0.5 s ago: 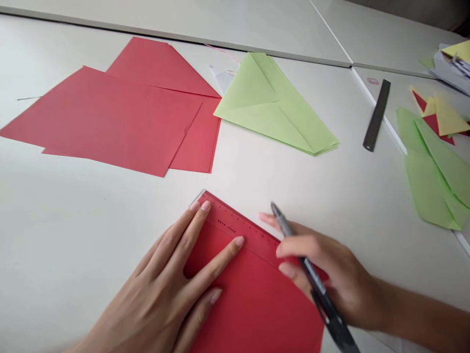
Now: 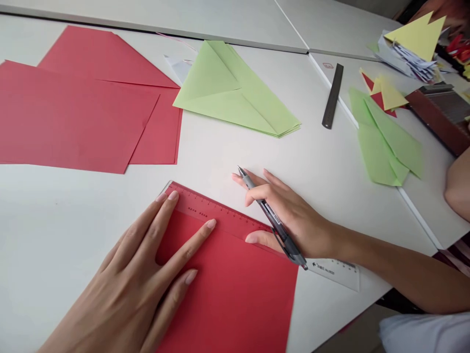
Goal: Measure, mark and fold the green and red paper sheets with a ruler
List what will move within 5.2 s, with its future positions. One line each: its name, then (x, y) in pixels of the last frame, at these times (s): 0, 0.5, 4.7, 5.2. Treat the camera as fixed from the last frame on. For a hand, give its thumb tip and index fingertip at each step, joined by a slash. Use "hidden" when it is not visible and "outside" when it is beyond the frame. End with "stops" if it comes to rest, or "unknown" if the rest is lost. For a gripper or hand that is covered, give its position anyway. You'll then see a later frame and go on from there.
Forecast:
black and grey pen: (272, 218) (271, 219) (335, 176) (343, 334)
right hand: (246, 236)/(247, 216) (245, 237)/(246, 215) (273, 187)/(289, 210) (301, 345)/(316, 318)

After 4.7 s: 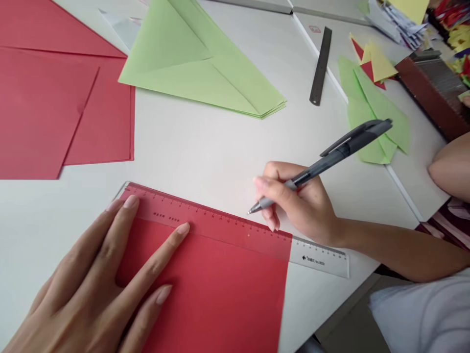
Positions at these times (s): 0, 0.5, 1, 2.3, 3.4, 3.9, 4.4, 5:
red paper sheet: hidden (196, 294) (193, 339) (154, 351) (260, 266) (235, 222) (209, 213) (210, 213)
clear plastic ruler: hidden (231, 240) (238, 281) outside outside (244, 333) (236, 334) (214, 346)
black and grey pen: (323, 164) (334, 323) (337, 334) outside (392, 279) (244, 270) (229, 299) (230, 308)
right hand: (251, 183)/(272, 208) (294, 338)/(307, 312) (324, 314)/(323, 342) outside (301, 288)/(332, 260) (208, 265)/(226, 255) (196, 282)/(201, 277) (198, 291)/(203, 278)

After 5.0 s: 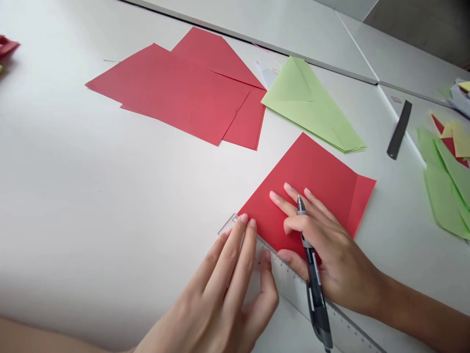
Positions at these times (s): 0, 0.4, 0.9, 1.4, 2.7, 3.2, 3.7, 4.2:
red paper sheet: (308, 196) (309, 197) (312, 199) (313, 198) (315, 200) (316, 199) (324, 195) (330, 197)
clear plastic ruler: (301, 294) (302, 296) (311, 297) (315, 300) (307, 295) (310, 296) (315, 295) (310, 287)
black and grey pen: (313, 275) (313, 275) (348, 281) (371, 272) (370, 275) (369, 277) (381, 265) (414, 223)
left hand: (255, 295)/(259, 260) (257, 297)/(264, 263) (255, 316)/(282, 261) (250, 308)/(284, 263) (261, 307)/(278, 255) (255, 307)/(276, 260) (256, 319)/(286, 267) (255, 309)/(288, 261)
right hand: (278, 252)/(287, 243) (278, 252)/(287, 245) (295, 245)/(290, 231) (311, 227)/(299, 222) (305, 233)/(290, 223) (305, 233)/(289, 223) (320, 226)/(298, 216) (344, 211)/(355, 242)

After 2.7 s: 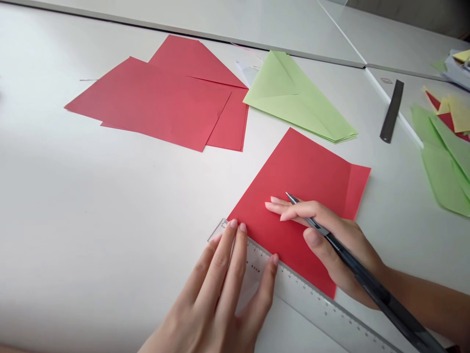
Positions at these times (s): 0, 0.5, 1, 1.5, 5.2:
red paper sheet: (303, 199) (304, 198) (309, 194) (315, 195) (323, 203)
clear plastic ruler: (301, 297) (305, 297) (312, 295) (306, 287) (310, 286)
black and grey pen: (360, 273) (360, 275) (377, 263) (417, 225) hidden
left hand: (257, 312)/(271, 259) (252, 312)/(269, 263) (254, 324)/(279, 270) (253, 314)/(281, 263) (246, 296)/(288, 266)
right hand: (295, 233)/(280, 225) (294, 234)/(279, 224) (306, 226)/(285, 217) (329, 208)/(343, 239) outside/(387, 315)

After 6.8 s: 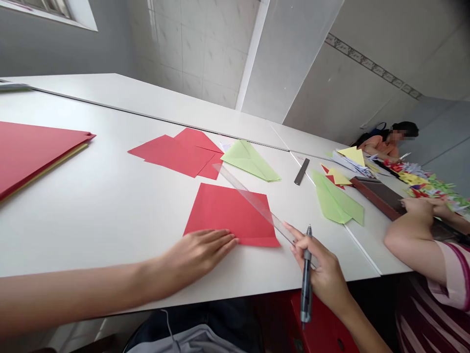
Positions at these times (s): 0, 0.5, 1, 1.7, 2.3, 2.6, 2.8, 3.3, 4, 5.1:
red paper sheet: (231, 216) (228, 218) (225, 217) (235, 230) (229, 229) (229, 229) (229, 230) (228, 229) hidden (230, 229)
clear plastic ruler: (257, 205) (225, 232) (218, 237) (214, 250) (205, 243) (204, 242) stops
black and grey pen: (307, 275) (267, 285) (257, 279) (271, 201) stops
left hand: (214, 253)/(238, 245) (203, 228)/(202, 227) (197, 221)/(200, 199) (214, 231)/(212, 200) (201, 232)/(200, 194) stops
right hand: (297, 251)/(302, 263) (270, 281)/(260, 292) (253, 276)/(247, 281) (245, 217)/(241, 193) (233, 232)/(228, 206) unknown

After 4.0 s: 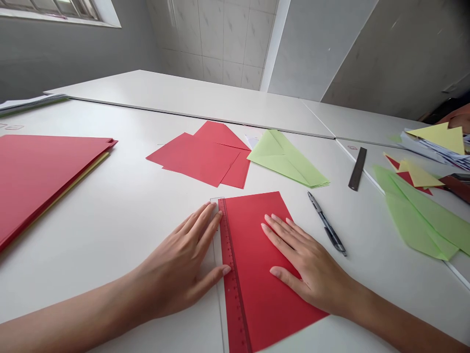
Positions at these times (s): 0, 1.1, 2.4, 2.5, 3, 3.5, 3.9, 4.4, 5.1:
red paper sheet: hidden (266, 261) (269, 250) (269, 250) (271, 254) (266, 263) hidden hidden (264, 261)
clear plastic ruler: (231, 289) (232, 291) (240, 305) (240, 306) (240, 310) (228, 298) (225, 289) stops
left hand: (225, 266)/(225, 214) (228, 266)/(228, 214) (238, 267)/(232, 215) (237, 267)/(233, 214) (237, 267)/(232, 215) (228, 266)/(228, 214) (225, 268)/(226, 217) stops

